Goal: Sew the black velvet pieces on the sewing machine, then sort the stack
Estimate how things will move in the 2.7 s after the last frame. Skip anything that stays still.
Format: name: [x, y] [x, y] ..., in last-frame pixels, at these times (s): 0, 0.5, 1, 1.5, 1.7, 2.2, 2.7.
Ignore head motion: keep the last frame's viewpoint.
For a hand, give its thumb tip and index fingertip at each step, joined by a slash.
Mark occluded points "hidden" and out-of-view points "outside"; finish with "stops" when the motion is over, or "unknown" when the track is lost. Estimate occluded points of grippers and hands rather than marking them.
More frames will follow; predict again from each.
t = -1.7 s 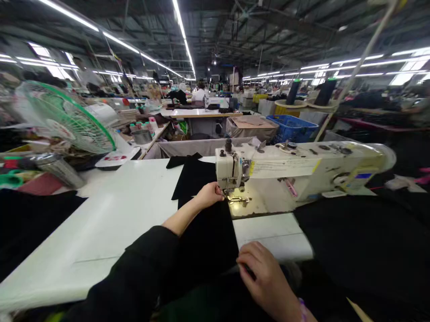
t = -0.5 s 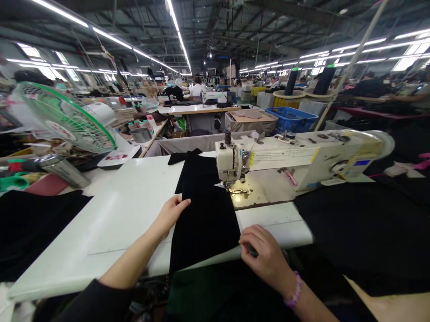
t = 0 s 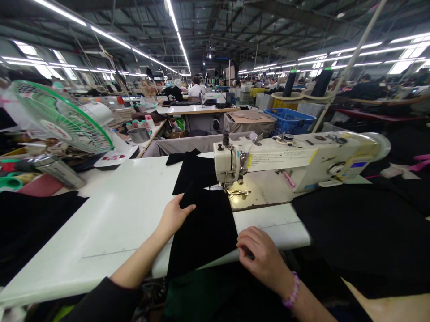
black velvet piece: [204, 227] [203, 219] [200, 194] [197, 180] [197, 180] [192, 162] [193, 164]
black velvet piece: hidden hidden hidden hidden hidden [370, 226] [373, 216]
left hand: [194, 206]/[191, 201] [225, 260]/[238, 247] [224, 222]/[229, 216] [220, 198]/[225, 195] [218, 197]/[221, 190] [197, 184]/[199, 173] [249, 232]/[256, 197]
right hand: [246, 246]/[238, 250] [247, 250]/[234, 247] [235, 217]/[229, 216] [233, 211]/[228, 206] [256, 219]/[249, 214] [317, 221]/[315, 227] [326, 230]/[330, 233]

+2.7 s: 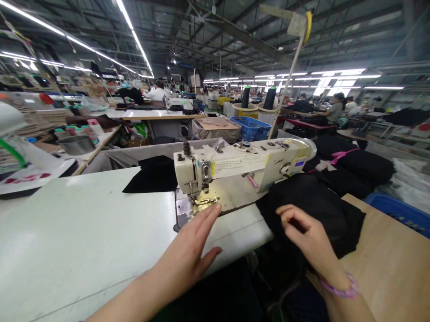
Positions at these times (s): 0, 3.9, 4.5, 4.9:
black velvet piece: [309, 207] [182, 266] stops
left hand: [216, 245]/[220, 207] [144, 283]/[137, 298] [145, 283]/[137, 297] [144, 279]/[137, 290]

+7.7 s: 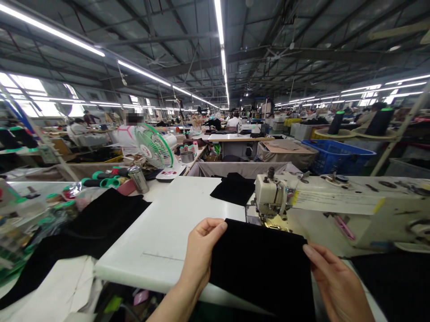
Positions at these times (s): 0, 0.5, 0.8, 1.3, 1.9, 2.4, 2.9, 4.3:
black velvet piece: [261, 268] [257, 262] [258, 264] [231, 263] [244, 259] [245, 255] [243, 237] [235, 196]
left hand: [227, 225]/[225, 227] [226, 226]/[215, 224] [225, 228]/[211, 228] [241, 208]/[237, 207] [257, 222]/[255, 219] [260, 219]/[259, 216] [263, 287]/[278, 283] [244, 216]/[250, 211]
right hand: [306, 248]/[303, 245] [302, 242]/[301, 243] [301, 241]/[301, 244] [276, 296]/[280, 295] [291, 302]/[280, 301] [291, 297]/[278, 293] [285, 280]/[272, 274] [400, 289]/[391, 289]

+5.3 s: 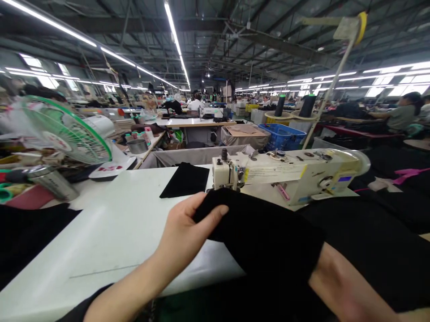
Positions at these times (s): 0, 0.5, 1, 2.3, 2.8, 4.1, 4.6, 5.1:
black velvet piece: [265, 237] [216, 195] [212, 258] [215, 255] [215, 257] [181, 257] [203, 259] [203, 243]

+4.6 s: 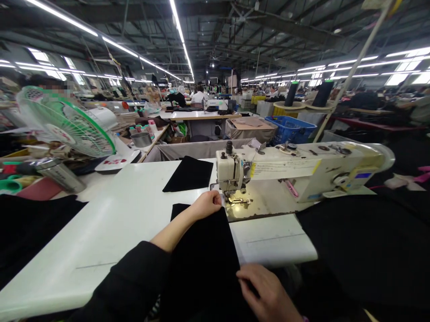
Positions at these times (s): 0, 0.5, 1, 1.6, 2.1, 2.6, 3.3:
black velvet piece: [205, 255] [205, 238] [206, 233] [206, 235] [203, 218] [200, 195] [198, 187]
left hand: [217, 206]/[218, 205] [221, 200]/[223, 197] [224, 197]/[227, 191] [220, 196]/[221, 192] [224, 255]/[236, 245] [222, 216]/[227, 218] [215, 206]/[217, 194]
right hand: [249, 277]/[237, 276] [246, 267]/[235, 268] [244, 259]/[234, 261] [246, 264]/[235, 265] [240, 246]/[230, 242] [231, 215]/[227, 214] [318, 230]/[319, 224]

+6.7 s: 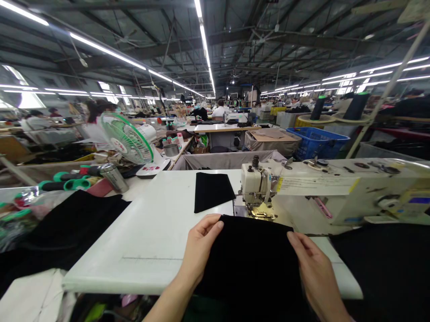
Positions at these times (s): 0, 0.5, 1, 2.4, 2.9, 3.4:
black velvet piece: [254, 264] [260, 268] [260, 267] [220, 267] [230, 257] [231, 248]
left hand: [223, 224]/[225, 221] [217, 228]/[216, 231] [213, 227]/[210, 231] [236, 211]/[237, 212] [244, 211]/[244, 209] [244, 205]/[245, 201]
right hand: [288, 234]/[286, 234] [301, 243]/[299, 237] [302, 242]/[301, 235] [264, 301]/[261, 302] [278, 288]/[265, 289] [275, 282]/[264, 280]

